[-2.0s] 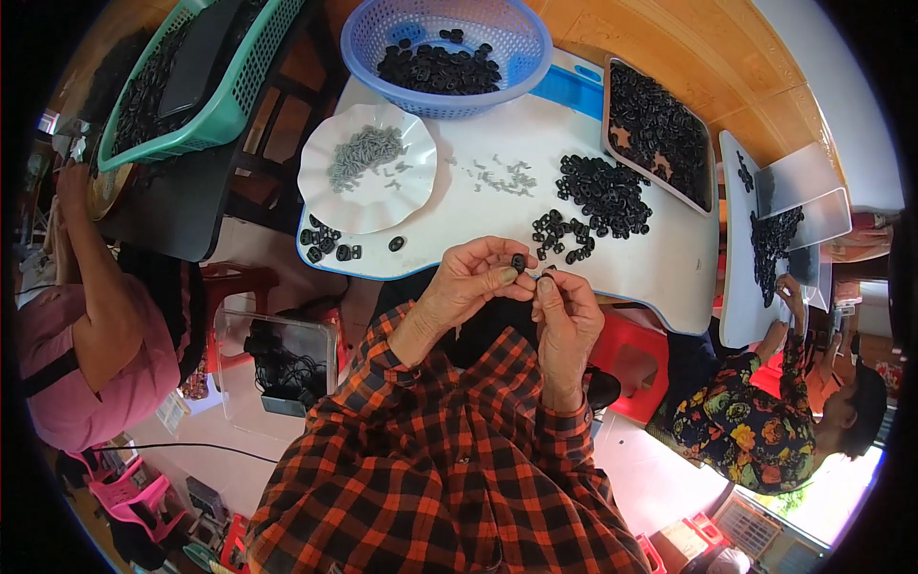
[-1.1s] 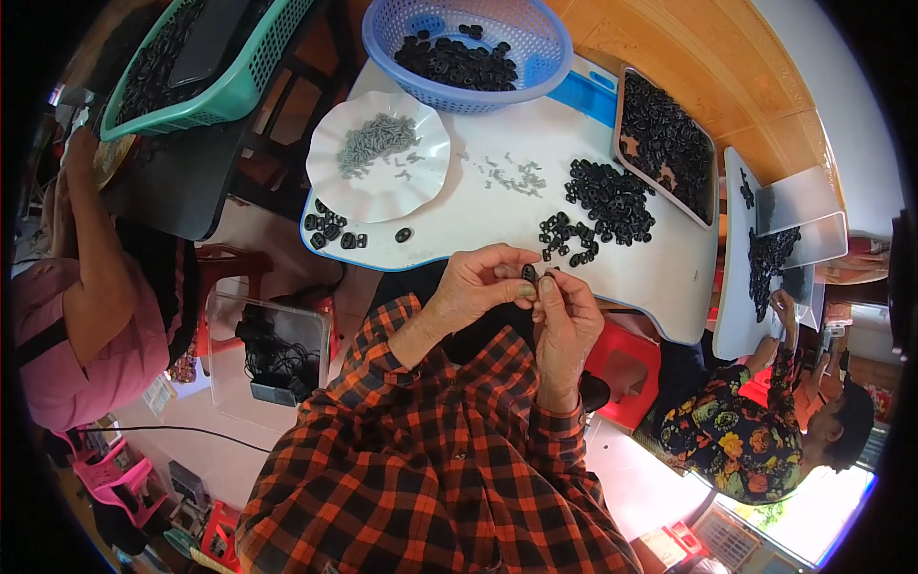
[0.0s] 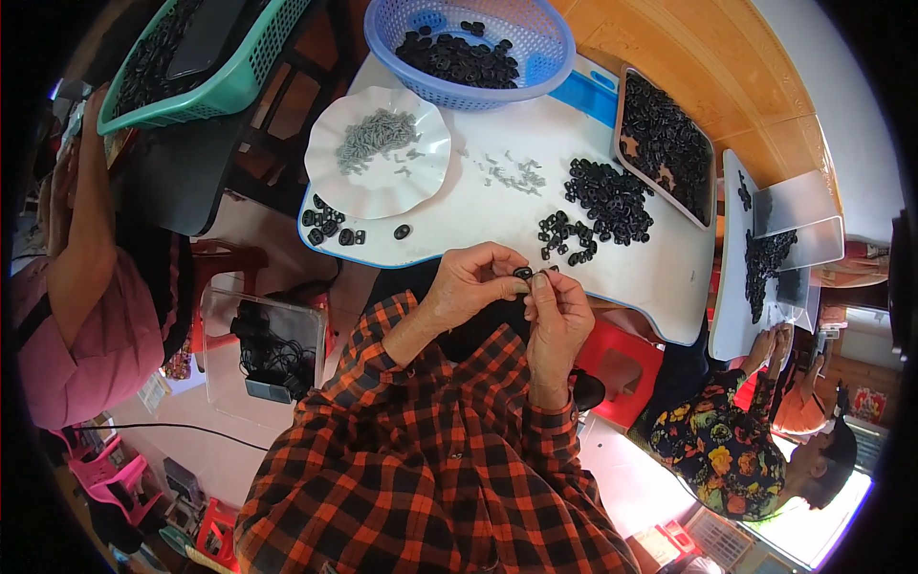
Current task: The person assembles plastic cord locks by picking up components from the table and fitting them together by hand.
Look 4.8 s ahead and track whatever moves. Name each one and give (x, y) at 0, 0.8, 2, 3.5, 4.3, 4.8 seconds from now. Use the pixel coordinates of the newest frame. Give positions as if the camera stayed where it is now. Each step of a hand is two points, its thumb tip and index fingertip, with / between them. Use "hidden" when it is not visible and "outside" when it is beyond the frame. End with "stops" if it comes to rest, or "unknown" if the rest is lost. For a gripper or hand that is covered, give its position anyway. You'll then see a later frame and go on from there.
black oval cord lock housing: (522, 273) (510, 273) (510, 271) (494, 243) stops
small black cord lock insert: (535, 276) (525, 278) (523, 278) (563, 302) (583, 304) (599, 285)
left hand: (520, 282)/(524, 263) (514, 287)/(519, 264) (512, 286)/(515, 262) (564, 282)/(569, 276) (575, 276)/(579, 267) (582, 274)/(579, 271)
right hand: (545, 278)/(544, 274) (537, 285)/(537, 281) (528, 286)/(528, 280) (569, 307)/(567, 301) (586, 310)/(585, 304) (604, 291)/(603, 284)

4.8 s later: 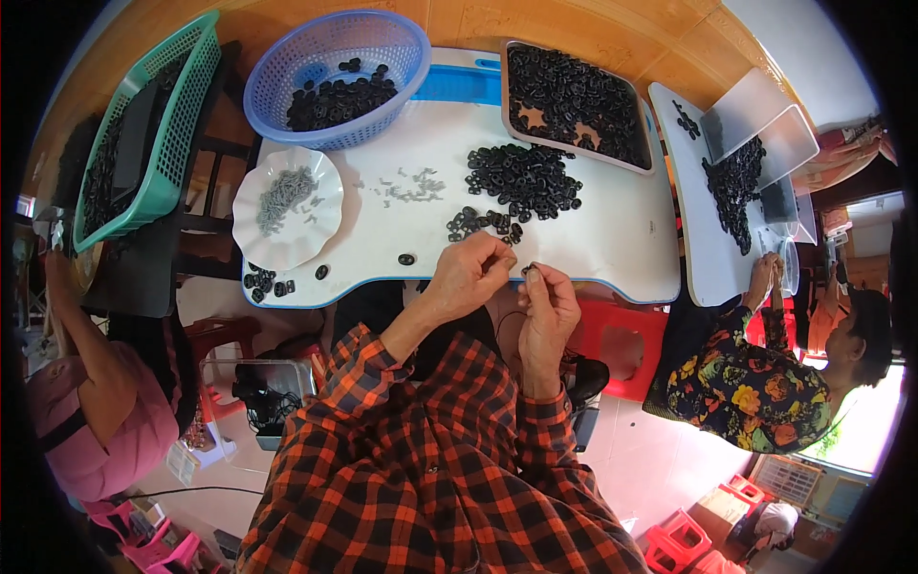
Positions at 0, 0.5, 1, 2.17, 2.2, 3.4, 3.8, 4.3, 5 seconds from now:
small black cord lock insert: (528, 268) (509, 262) (495, 269) (467, 273) (467, 273) (464, 279) (466, 280) stops
left hand: (507, 262)/(503, 260) (498, 276)/(504, 277) (482, 285)/(488, 281) (446, 268)/(461, 275) (446, 269)/(461, 276) (450, 272)/(458, 281) (451, 274)/(455, 280) (453, 275)/(458, 277) (415, 266)/(408, 251)
right hand: (534, 274)/(534, 266) (513, 270)/(512, 265) (501, 279)/(499, 272) (474, 282)/(471, 269) (474, 281)/(471, 269) (470, 286)/(471, 277) stops

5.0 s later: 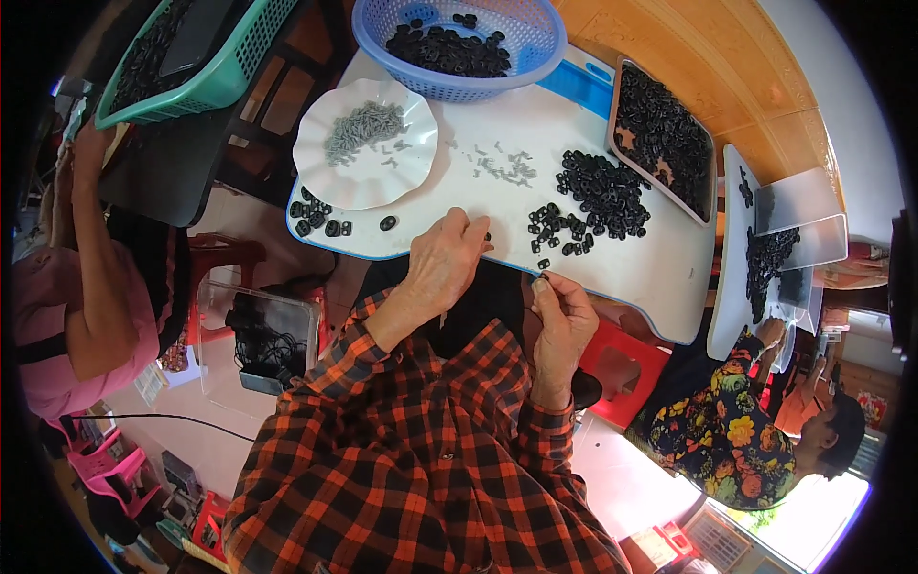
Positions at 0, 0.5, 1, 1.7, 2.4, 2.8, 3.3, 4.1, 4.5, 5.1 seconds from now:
black oval cord lock housing: (486, 237) (494, 250) (514, 270) (515, 278) (513, 274) (514, 271) (505, 271) (505, 274) stops
small black cord lock insert: (539, 277) (536, 276) (537, 275) (538, 278) (531, 273) (531, 270) (522, 275) (515, 277) (513, 280) hidden
left hand: (484, 244)/(483, 227) (497, 259)/(494, 246) (508, 280)/(523, 256) (511, 288)/(527, 260) (505, 279)/(514, 263) (510, 285)/(519, 260) (501, 288)/(509, 260) (502, 291)/(510, 264) (505, 295)/(513, 268) (506, 297)/(512, 274)
right hand: (542, 283)/(545, 276) (539, 282)/(540, 277) (542, 282)/(540, 275) (545, 282)/(545, 275) (534, 278)/(536, 275) (536, 277)/(539, 272) (530, 283)/(532, 280) (520, 287)/(523, 281) stops

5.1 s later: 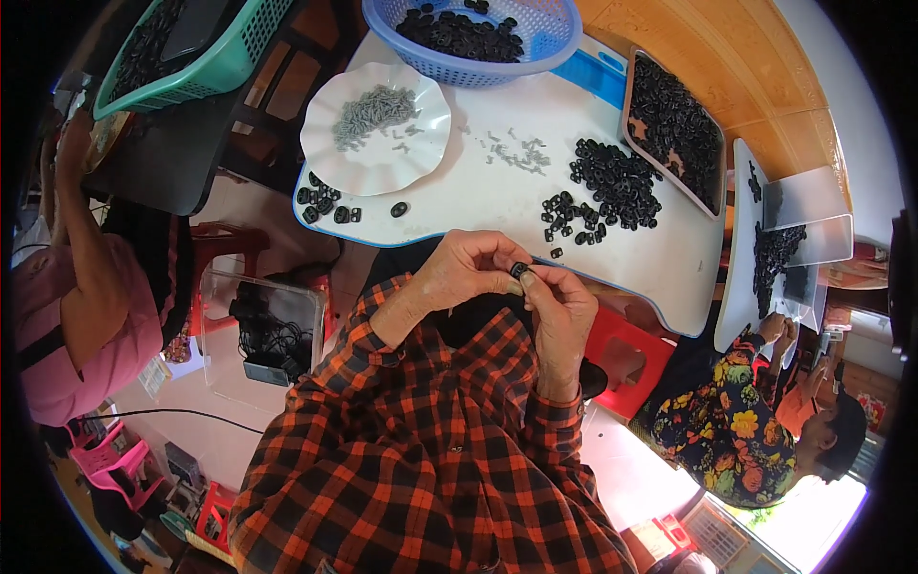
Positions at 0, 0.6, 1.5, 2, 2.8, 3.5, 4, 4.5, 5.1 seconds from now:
black oval cord lock housing: (518, 270) (518, 273) (514, 282) (518, 287) (519, 291) (527, 304) (516, 245) hidden hidden
left hand: (518, 287)/(525, 263) (518, 290)/(525, 264) (511, 293)/(518, 272) (515, 300)/(522, 279) (516, 308)/(523, 285) (523, 326)/(531, 301) (517, 263)/(521, 236) (481, 74)/(474, 48) (522, 254)/(520, 245)
right hand: (529, 275)/(529, 270) (527, 279)/(529, 270) (522, 285)/(524, 280) (524, 295)/(528, 289) (526, 299)/(531, 295) (530, 312)/(539, 310) (540, 287)/(531, 287) (530, 293)/(525, 292) (558, 258)/(568, 249)

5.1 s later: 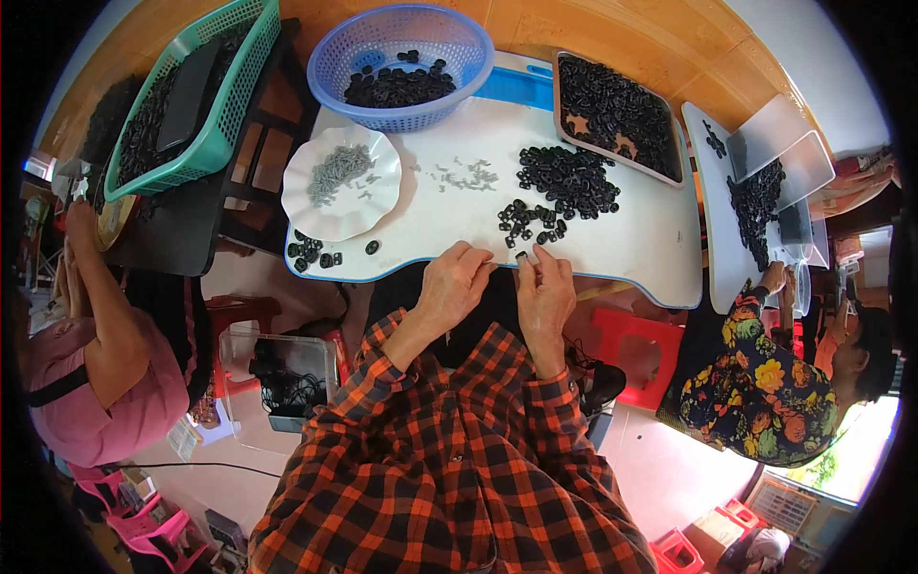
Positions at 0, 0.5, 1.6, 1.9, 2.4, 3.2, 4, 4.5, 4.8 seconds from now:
small black cord lock insert: (522, 255) (515, 269) (507, 273) (508, 273) (508, 275) (499, 253) (482, 250) stops
left hand: (491, 266)/(488, 258) (501, 275)/(501, 265) (469, 207)/(470, 201) (460, 212)/(463, 203) (465, 214)/(468, 207) (483, 242)/(483, 242) (478, 244)/(482, 251) (477, 239)/(482, 243) (480, 238)/(484, 244)
right hand: (528, 263)/(536, 252) (524, 268)/(523, 263) (511, 286)/(512, 271) (513, 285)/(514, 272) (513, 285)/(515, 274) (499, 258)/(502, 250) (490, 254)/(490, 240) stops

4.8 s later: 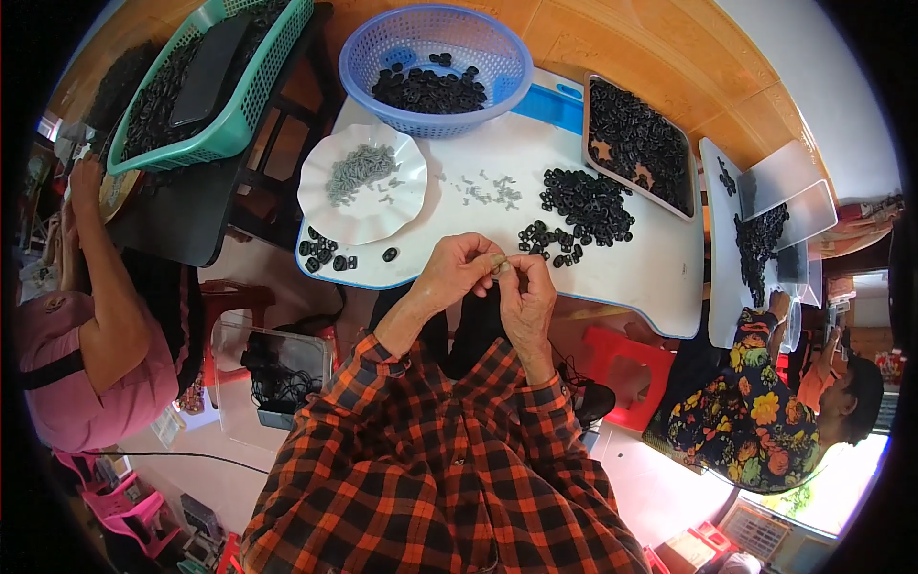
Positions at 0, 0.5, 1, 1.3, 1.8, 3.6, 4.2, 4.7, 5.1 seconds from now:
left hand: (499, 255)/(502, 260) (496, 249)/(505, 246) (487, 247)/(500, 244) (481, 231)/(492, 219) (477, 254)/(481, 244) (495, 269)/(505, 270) stops
right hand: (507, 266)/(509, 264) (515, 266)/(516, 256) (514, 263)/(514, 251) (517, 264)/(517, 252) (521, 270)/(519, 259) (524, 278)/(525, 264) (518, 282)/(520, 271) stops

